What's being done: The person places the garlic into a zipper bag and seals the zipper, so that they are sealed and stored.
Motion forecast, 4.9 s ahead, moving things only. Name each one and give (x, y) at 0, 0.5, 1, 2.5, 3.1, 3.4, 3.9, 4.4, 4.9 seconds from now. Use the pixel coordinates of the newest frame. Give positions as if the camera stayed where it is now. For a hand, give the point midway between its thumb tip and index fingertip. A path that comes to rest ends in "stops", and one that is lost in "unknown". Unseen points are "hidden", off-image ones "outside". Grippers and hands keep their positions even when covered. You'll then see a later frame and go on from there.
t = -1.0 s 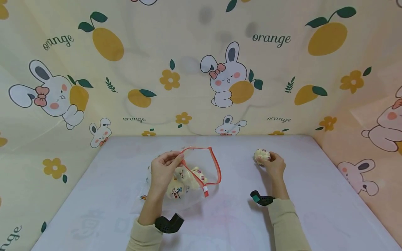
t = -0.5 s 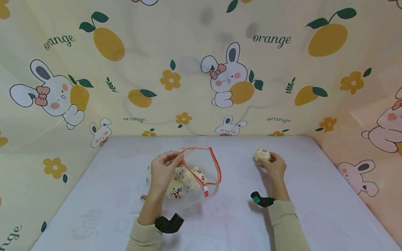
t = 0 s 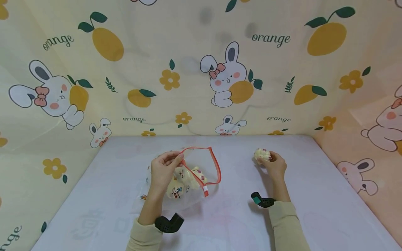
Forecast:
white garlic bulb: (262, 155) (260, 155) (254, 154) (235, 155) (232, 154) (231, 154) (229, 155) (225, 155) (222, 157)
right hand: (268, 155) (266, 154) (261, 154) (240, 154) (238, 154) (237, 153) (234, 153) (230, 155) (227, 156)

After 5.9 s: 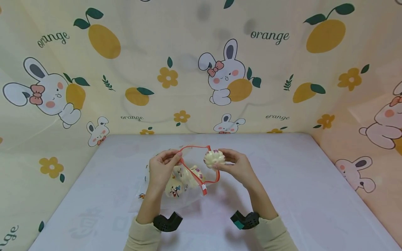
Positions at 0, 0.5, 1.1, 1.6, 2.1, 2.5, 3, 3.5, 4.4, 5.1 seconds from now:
white garlic bulb: (214, 159) (210, 162) (203, 166) (186, 165) (186, 165) (186, 165) (186, 165) (186, 165) (186, 165) hidden
right hand: (219, 158) (215, 161) (208, 165) (205, 166) (210, 165) (218, 164) (223, 163) (220, 171) stops

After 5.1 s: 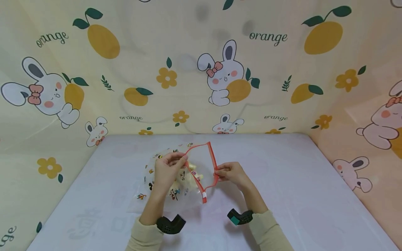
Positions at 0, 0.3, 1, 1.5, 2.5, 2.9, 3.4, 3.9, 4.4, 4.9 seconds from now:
left hand: (190, 157) (193, 158) (202, 162) (208, 167) (216, 177) (216, 174) (217, 175) (218, 191) (221, 225) (219, 230)
right hand: (219, 171) (219, 171) (219, 171) (219, 170) (221, 170) (221, 170) (223, 171) (224, 180) (225, 199) (221, 216)

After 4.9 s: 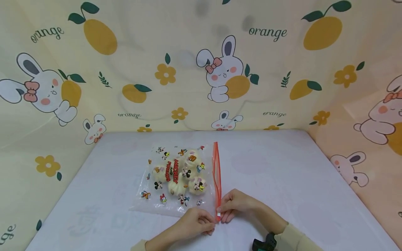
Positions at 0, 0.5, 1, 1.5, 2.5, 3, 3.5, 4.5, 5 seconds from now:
clear cartoon-printed bag with red zipper: (180, 179) (173, 169) (170, 166) stops
left hand: (219, 226) (211, 208) (217, 205) (219, 196) stops
right hand: (221, 212) (213, 199) (211, 193) (213, 192) (212, 191) (212, 192) (211, 192) (210, 186) (210, 184)

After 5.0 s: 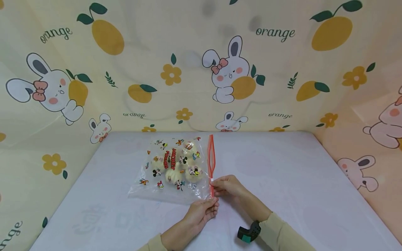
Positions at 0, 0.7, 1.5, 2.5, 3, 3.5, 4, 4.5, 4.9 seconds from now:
right hand: (214, 185) (214, 181) (214, 178) (214, 173) (214, 170) (214, 168) (214, 166) (216, 164) (216, 163)

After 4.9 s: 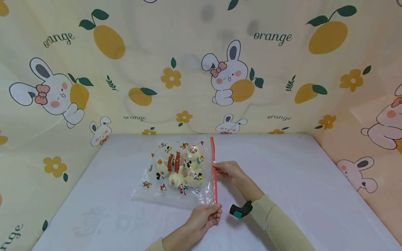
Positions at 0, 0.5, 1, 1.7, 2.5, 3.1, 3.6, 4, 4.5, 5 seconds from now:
right hand: (216, 165) (216, 163) (216, 161) (217, 158) (216, 155) (216, 154) (216, 153) stops

